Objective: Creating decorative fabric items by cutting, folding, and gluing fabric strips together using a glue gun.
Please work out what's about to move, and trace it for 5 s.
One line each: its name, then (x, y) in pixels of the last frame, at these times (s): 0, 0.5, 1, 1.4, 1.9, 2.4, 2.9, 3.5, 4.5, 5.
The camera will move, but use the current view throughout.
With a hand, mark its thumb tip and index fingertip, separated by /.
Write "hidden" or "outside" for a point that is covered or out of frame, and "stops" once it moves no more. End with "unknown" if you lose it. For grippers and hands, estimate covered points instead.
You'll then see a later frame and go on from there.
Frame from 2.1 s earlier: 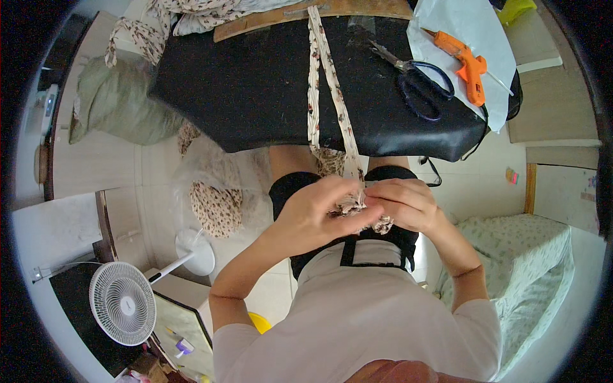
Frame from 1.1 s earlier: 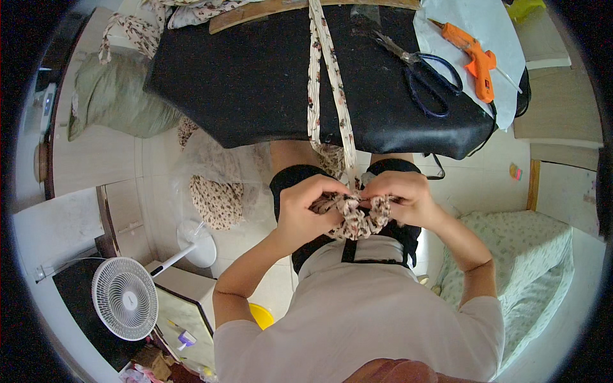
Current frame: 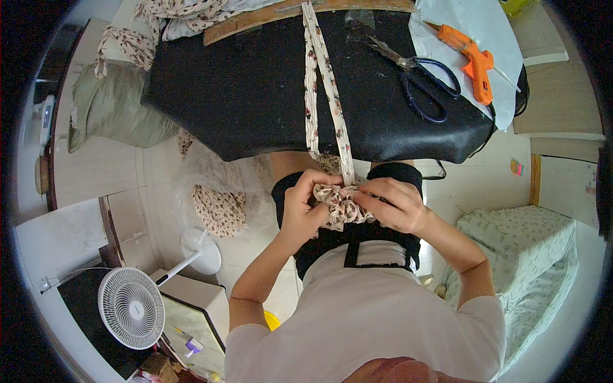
blue-handled scissors: (416, 71) (416, 71) (416, 71) (416, 71) (416, 71) (416, 71) (419, 74) (430, 160) (388, 178) (372, 189)
floral scrunchie with bow tails: (343, 204) (345, 220) (342, 219) (347, 215) (359, 217) (346, 212) (349, 200) (343, 221) (342, 224) (316, 211)
long floral fabric strip: (333, 99) (330, 93) (328, 90) (329, 90) (328, 89) (328, 88) (329, 86) (307, 95) (300, 78) (300, 78)
left hand: (327, 198)/(331, 182) (352, 211)/(331, 202) (356, 204)/(330, 206) (356, 203)/(333, 205) (356, 211)/(332, 209) (347, 191)/(329, 198) (351, 180)/(333, 186) (349, 202)/(327, 205) (349, 206)/(327, 211) (322, 198)/(310, 199)
right hand: (370, 211)/(361, 196) (369, 205)/(360, 192) (367, 208)/(362, 195) (370, 204)/(361, 188) (366, 204)/(370, 192) (374, 213)/(366, 207) (433, 98)/(435, 79) (438, 214)/(439, 158) (390, 206)/(420, 185) (363, 212)/(387, 194)

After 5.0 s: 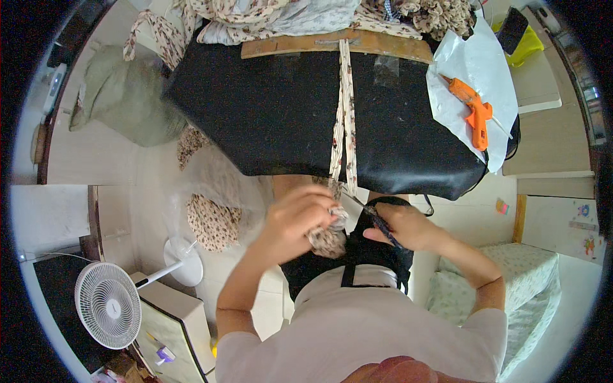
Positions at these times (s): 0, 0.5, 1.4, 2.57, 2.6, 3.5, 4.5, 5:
blue-handled scissors: (375, 218) (356, 225) (439, 124) stops
floral scrunchie with bow tails: (328, 233) (309, 202) (346, 241) (354, 244) (354, 243) (350, 240) (369, 270) (301, 259)
left hand: (332, 222)/(325, 221) (321, 193)/(304, 193) (357, 226)/(334, 231) (361, 227)/(343, 226) (362, 228)/(345, 228) (351, 224)/(339, 208) (349, 268)/(344, 262) (292, 259)/(282, 259)
right hand: (365, 239)/(385, 224) (342, 237)/(358, 223) (416, 162)/(418, 140) (365, 211)/(349, 211) (360, 217)/(348, 216) (360, 259)/(363, 219) (366, 272)/(359, 246) (314, 272)/(305, 246)

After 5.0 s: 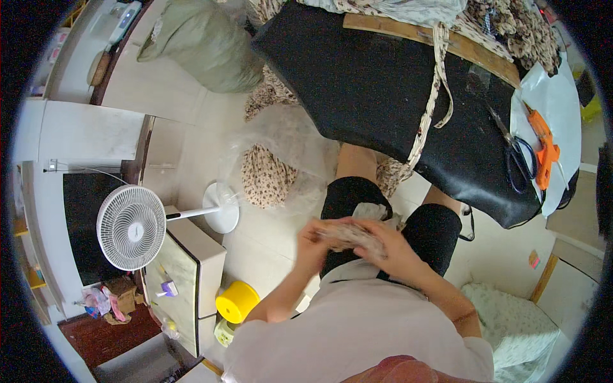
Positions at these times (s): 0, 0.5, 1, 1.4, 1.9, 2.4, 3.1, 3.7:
floral scrunchie with bow tails: (349, 237) (270, 186) hidden hidden hidden hidden hidden hidden
ruffled floral scrunchie: hidden hidden hidden hidden (514, 38) (472, 165) (458, 215) (453, 219)
left hand: (339, 234)/(330, 231) (257, 161)/(256, 152) (277, 137)/(271, 127) (283, 191)/(279, 184) (335, 175)/(336, 166) (414, 198)/(432, 179) (446, 212)/(446, 207) (456, 208)/(453, 200)
right hand: (357, 253)/(357, 225) (419, 231)/(416, 221) (531, 108)/(527, 98) (501, 31)/(511, 34) (516, 39)/(525, 43) (494, 189)/(506, 181) (470, 225)/(494, 201) (474, 192)/(468, 180)

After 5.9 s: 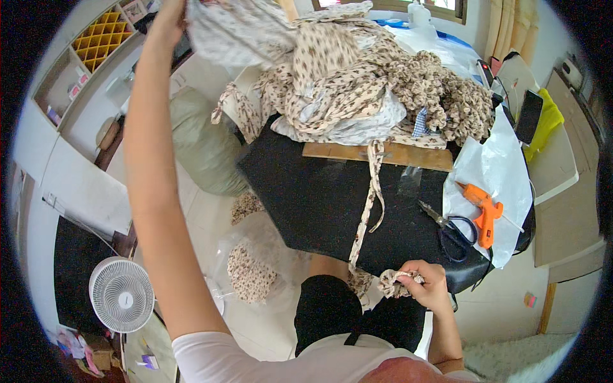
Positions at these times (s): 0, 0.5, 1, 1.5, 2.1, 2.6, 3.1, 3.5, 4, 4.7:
long floral fabric strip: (371, 199) (371, 199) (371, 199) (371, 199) (371, 199) (371, 199) (371, 199) (371, 199) (364, 199) (361, 224)
ruffled floral scrunchie: (395, 283) (402, 281) (330, 327) (390, 344) (378, 332) (374, 327) (367, 339) (365, 319) (360, 327) (360, 337)
wide floral fabric piece: (244, 34) (176, 151) (321, 285) (379, 314) (376, 301) (373, 302) (371, 307) (372, 304) (361, 298) (358, 308)
left hand: outside (122, 114)/(138, 120) (327, 298)/(328, 279) (368, 311)/(376, 312) (371, 315)/(372, 309) (374, 323)/(371, 310) (365, 337)/(372, 327) (366, 314)/(362, 302) (372, 141)/(376, 148) (359, 227)/(371, 239)
right hand: (398, 278)/(403, 272) (403, 274)/(407, 270) (335, 320)/(341, 312) (390, 338)/(391, 330) (377, 326)/(382, 319) (375, 323)/(381, 318) (376, 344)/(370, 319) (372, 317)/(376, 309) (366, 324)/(369, 319) (363, 333)/(366, 328)

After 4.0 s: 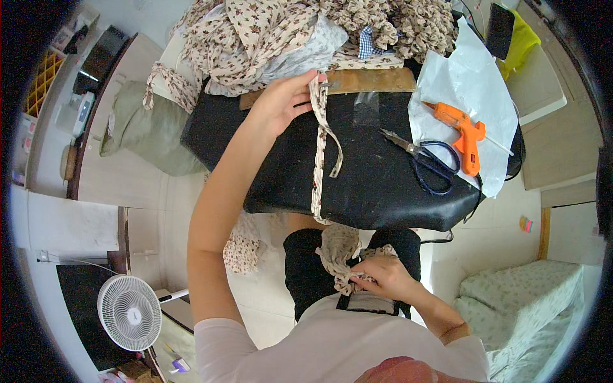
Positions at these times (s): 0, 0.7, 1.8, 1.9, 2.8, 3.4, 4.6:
long floral fabric strip: (321, 139) (319, 168) (350, 171) (351, 172) (351, 171) (349, 175) (347, 168)
ruffled floral scrunchie: (349, 282) (351, 294) (350, 280) (349, 281) (348, 275) (363, 286) (358, 283)
wide floral fabric piece: (342, 250) (342, 262) (363, 247) (363, 248) (360, 249) (341, 276) (372, 246)
left hand: (313, 72)/(321, 80) (311, 175)/(332, 185) (342, 242)/(352, 245) (341, 243)/(350, 246) (352, 273)/(341, 235) (353, 281)/(344, 246) (350, 287)/(355, 266)
right hand: (355, 278)/(356, 272) (354, 289)/(355, 282) (368, 275)/(366, 268) (367, 274)/(366, 266) (359, 275)/(363, 261) (363, 293)/(372, 254) (364, 278)/(358, 269)

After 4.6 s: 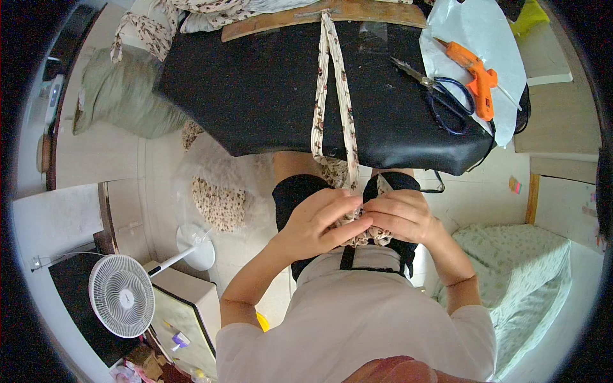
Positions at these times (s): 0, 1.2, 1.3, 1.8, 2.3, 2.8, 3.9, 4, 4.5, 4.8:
blue-handled scissors: (436, 91) (436, 91) (436, 91) (436, 91) (436, 91) (436, 91) (443, 148) (419, 191) (387, 197) (383, 197)
ruffled floral scrunchie: (369, 233) (350, 211) (348, 212) (347, 222) (350, 225) (347, 230) (339, 227) stops
wide floral fabric piece: (382, 189) (335, 235) (334, 238) (353, 241) (373, 244) hidden hidden hidden hidden hidden
left hand: (358, 238)/(366, 212) (345, 209)/(336, 203) (345, 214)/(336, 206) (345, 224)/(328, 215) (355, 226)/(335, 215) (352, 213)/(333, 213) (338, 211)/(319, 215) stops
right hand: (374, 227)/(368, 215) (371, 216)/(364, 207) (371, 222)/(363, 216) (372, 223)/(367, 209) (370, 220)/(367, 205) (368, 227)/(371, 229) (454, 164)/(446, 138) (420, 221)/(426, 192) (385, 230)/(409, 198) (380, 225)/(410, 201)

